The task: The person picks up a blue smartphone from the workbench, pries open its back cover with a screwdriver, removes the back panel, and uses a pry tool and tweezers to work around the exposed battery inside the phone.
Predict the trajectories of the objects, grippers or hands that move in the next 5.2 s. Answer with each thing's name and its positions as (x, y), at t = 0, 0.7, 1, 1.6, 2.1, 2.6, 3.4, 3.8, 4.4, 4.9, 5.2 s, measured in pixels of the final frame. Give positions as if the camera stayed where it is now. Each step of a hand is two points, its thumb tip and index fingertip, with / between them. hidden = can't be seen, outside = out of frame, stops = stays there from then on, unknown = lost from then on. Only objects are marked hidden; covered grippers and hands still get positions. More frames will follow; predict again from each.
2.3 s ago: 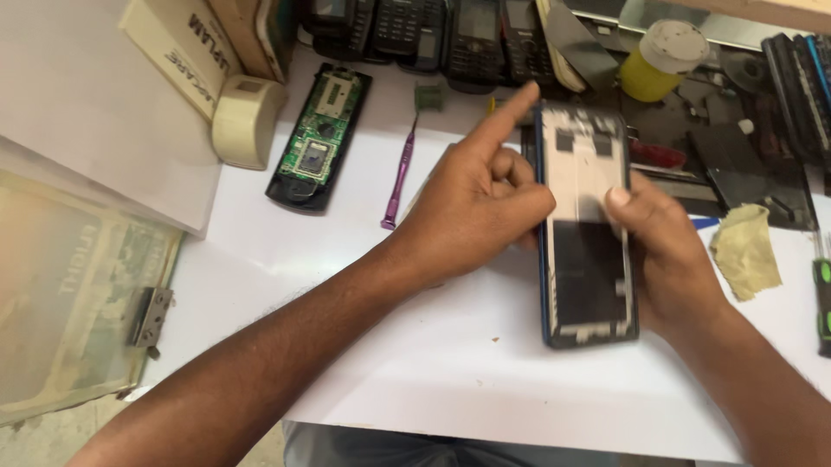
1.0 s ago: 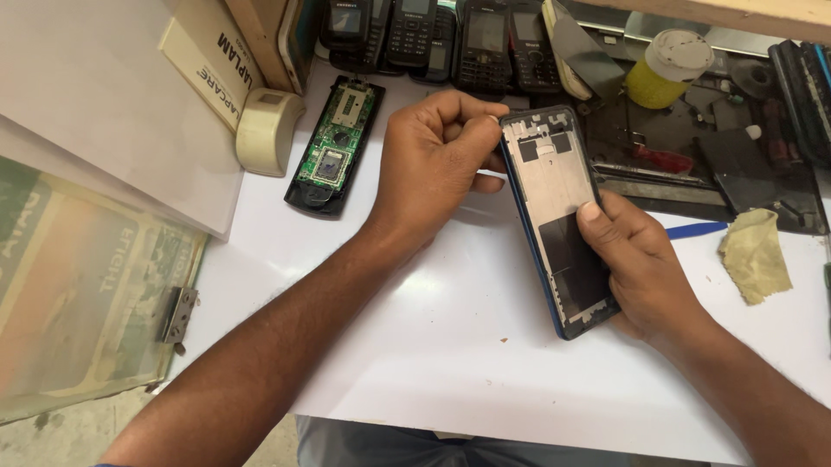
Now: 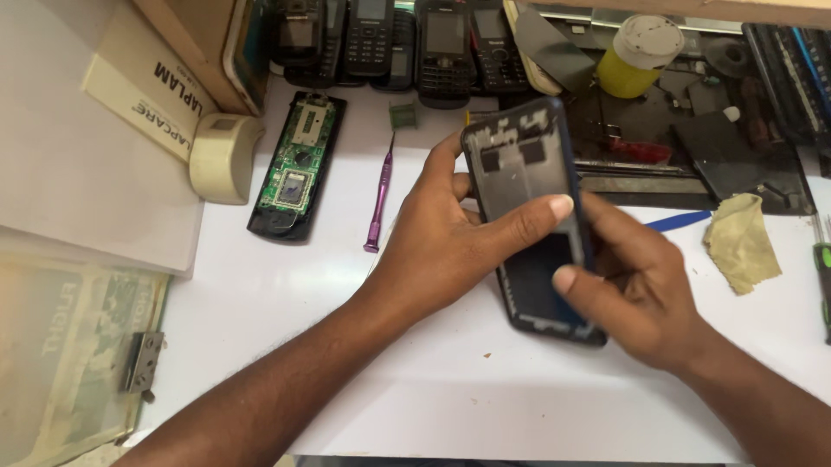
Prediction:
smartphone body: (532, 218) (520, 233) (523, 236) (523, 247) (522, 298) (515, 300) (493, 278) (491, 282) (524, 203) (590, 197) (624, 219)
left hand: (553, 210)/(489, 139) (555, 225)/(499, 148) (557, 228)/(502, 156) (555, 237)/(510, 163) (552, 312)/(521, 188) (553, 309)/(545, 206) (516, 310)/(492, 168) (522, 298)/(507, 175) (455, 141)/(465, 132) (522, 219)/(531, 187) (556, 268)/(582, 229)
right hand: (563, 275)/(555, 196) (568, 268)/(538, 232) (570, 261)/(542, 235) (573, 266)/(541, 243) (601, 236)/(562, 183) (589, 250)/(554, 192) (586, 243)/(551, 191) (582, 235)/(549, 187) (566, 215)/(553, 199) (661, 133)/(636, 136) (670, 126)/(647, 139)

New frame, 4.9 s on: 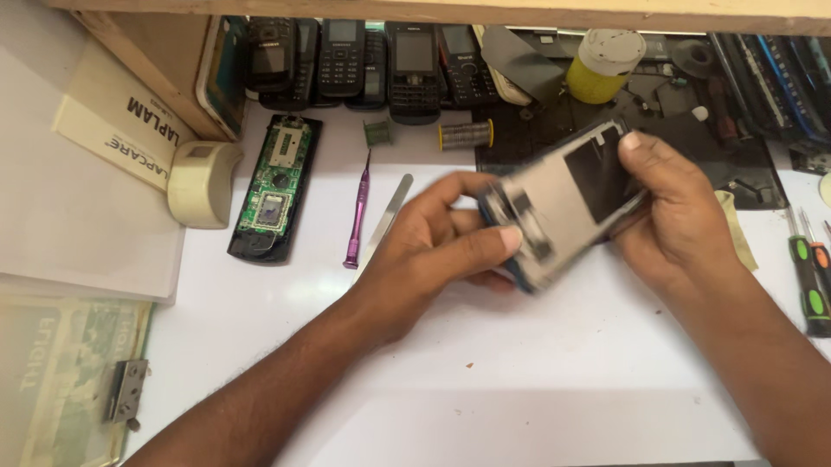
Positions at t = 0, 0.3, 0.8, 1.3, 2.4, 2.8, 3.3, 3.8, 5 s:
smartphone body: (566, 205) (601, 225) (606, 220) (603, 187) (583, 256) (568, 239) (541, 251) (547, 283) (552, 299)
left hand: (498, 232)/(507, 199) (534, 278)/(560, 237) (545, 298)/(570, 215) (536, 257)/(560, 203) (500, 273)/(525, 232) (467, 235)/(492, 169) (482, 239)/(474, 117) (504, 316)/(507, 160) (464, 269)/(514, 191)
right hand: (632, 139)/(610, 143) (642, 131)/(621, 144) (648, 126)/(629, 134) (676, 100)/(647, 116) (681, 215)/(652, 193) (675, 231)/(662, 212) (603, 277)/(585, 258) (551, 373)/(563, 259) (544, 370)/(601, 252)

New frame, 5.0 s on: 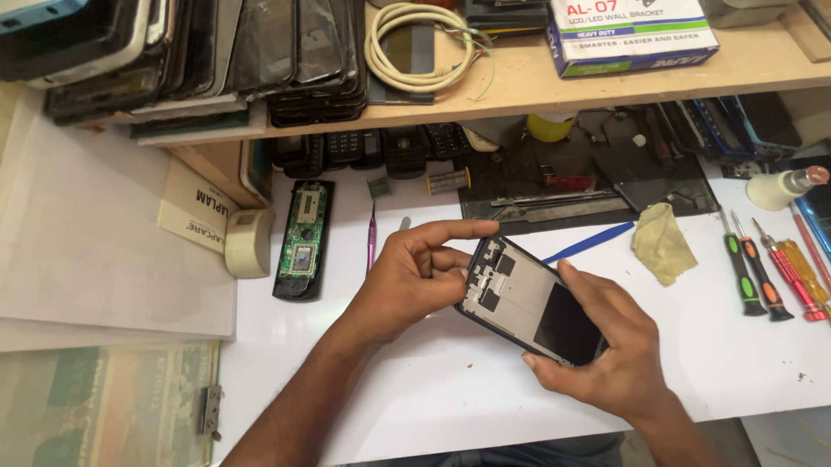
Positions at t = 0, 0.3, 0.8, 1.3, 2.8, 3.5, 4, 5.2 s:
smartphone body: (532, 304) (530, 308) (540, 275) (517, 289) (522, 269) (533, 271) (540, 263) (552, 262)
left hand: (463, 288)/(494, 226) (462, 292)/(496, 230) (471, 276)/(487, 222) (463, 251)/(474, 223) (490, 295)/(491, 235) (495, 300)/(505, 238) (500, 301)/(518, 258) (511, 310)/(528, 266)
right hand: (535, 359)/(566, 264) (529, 363)/(562, 269) (527, 329)/(563, 262) (503, 335)/(542, 275) (547, 286)/(546, 253) (567, 284)/(559, 260) (571, 275)/(558, 249) (583, 278)/(582, 253)

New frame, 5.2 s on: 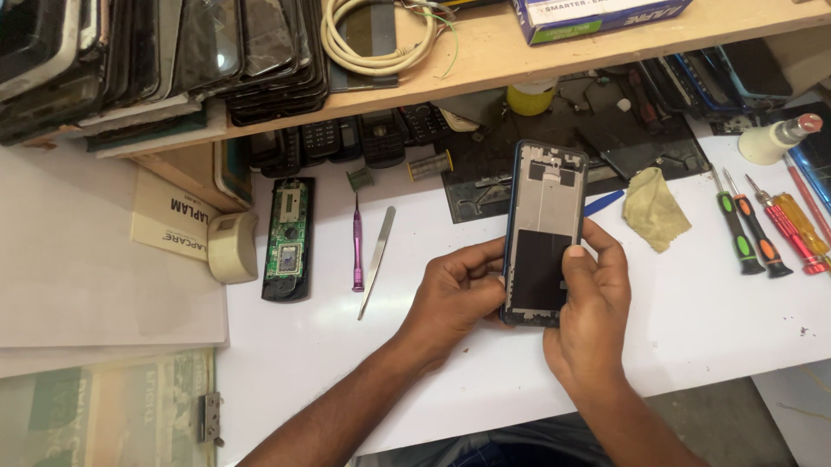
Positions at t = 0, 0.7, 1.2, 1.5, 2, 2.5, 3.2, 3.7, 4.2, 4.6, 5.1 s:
smartphone body: (544, 235) (528, 241) (466, 266) (476, 259) (485, 288) (483, 296) (470, 273) (476, 246) (510, 205) (523, 218) (521, 219)
blue phone back cover: hidden hidden (461, 270) (471, 265) (474, 292) (476, 299) (461, 274) (467, 244) (501, 200) (500, 212) (496, 215)
left hand: (505, 288)/(520, 242) (494, 272)/(507, 237) (480, 258)/(476, 182) (501, 239)/(503, 178) (473, 204)/(514, 233) (477, 200)/(503, 229) (447, 182)/(470, 211) (446, 186)/(479, 208) (481, 255)/(492, 228) (485, 262)/(494, 235) (480, 267)/(499, 242)
right hand: (577, 249)/(574, 224) (558, 251)/(547, 228) (528, 250)/(521, 227) (544, 206)/(526, 191) (508, 181)/(503, 195) (495, 174)/(496, 198) (460, 218)/(467, 180) (476, 188)/(488, 155) (514, 148)/(531, 121) (514, 158)/(539, 134) (508, 161)/(533, 133)

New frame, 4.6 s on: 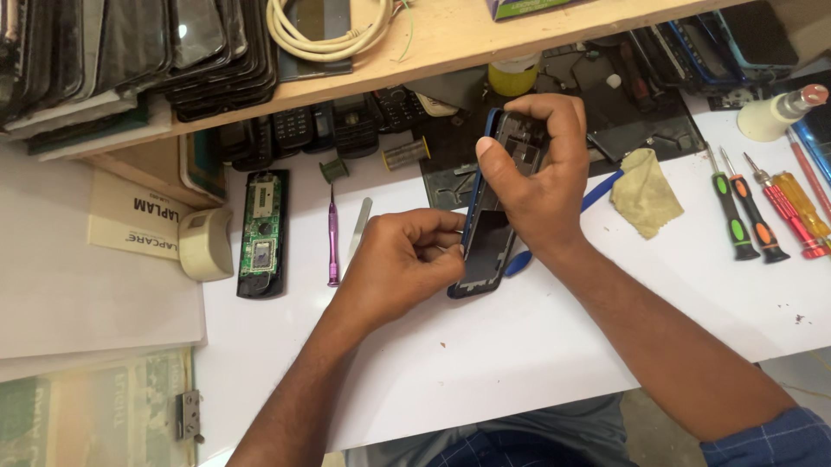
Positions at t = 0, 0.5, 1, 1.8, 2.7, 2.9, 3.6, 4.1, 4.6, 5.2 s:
smartphone body: (497, 208) (494, 209) (496, 207) (499, 206) (488, 219) (484, 225) (554, 182) (602, 179) (609, 178) (618, 179)
blue phone back cover: (474, 202) (468, 206) (469, 206) (477, 202) (475, 205) (468, 202) (426, 195) (436, 187) (457, 127) (479, 122)
left hand: (458, 255)/(469, 226) (453, 260)/(474, 234) (454, 270)/(475, 222) (463, 278)/(475, 226) (475, 198)/(498, 229) (458, 200)/(491, 233) (393, 170)/(442, 178) (408, 183)/(422, 183) (448, 96)/(447, 106) (478, 140)/(448, 120)
right hand: (486, 145)/(513, 117) (480, 147)/(506, 117) (479, 141)/(505, 111) (487, 125)/(507, 104) (501, 139)/(520, 113) (504, 143)/(518, 119) (625, 79)/(601, 83) (620, 63)/(566, 74) (632, 55)/(572, 65) (642, 53)/(578, 56)

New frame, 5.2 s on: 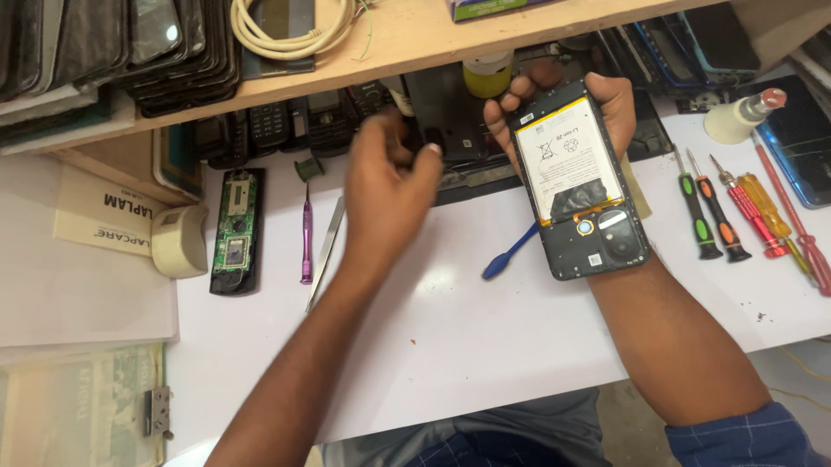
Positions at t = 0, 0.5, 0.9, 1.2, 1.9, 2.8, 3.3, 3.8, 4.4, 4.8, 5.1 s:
smartphone body: (579, 179) (516, 207) (442, 234) (435, 258) (470, 245) (464, 247) (463, 255) (461, 257) stops
left hand: (444, 139)/(416, 119) (476, 221)/(490, 209) (403, 217)/(420, 192) (404, 233)/(416, 213) (441, 305)/(439, 253) (417, 266)/(410, 237) (410, 233)/(417, 226) (405, 224)/(424, 216) (411, 258)/(423, 231) (391, 244)/(409, 221) (316, 203)/(324, 190)
right hand: (597, 56)/(536, 58) (554, 90)/(484, 81) (512, 106)/(489, 103) (541, 223)/(533, 206) (510, 203)/(500, 184) (480, 207)/(476, 195) (480, 205)/(475, 195) (477, 190)/(476, 186) (474, 198)/(473, 194) (487, 173)/(489, 177) (493, 158)/(501, 175)

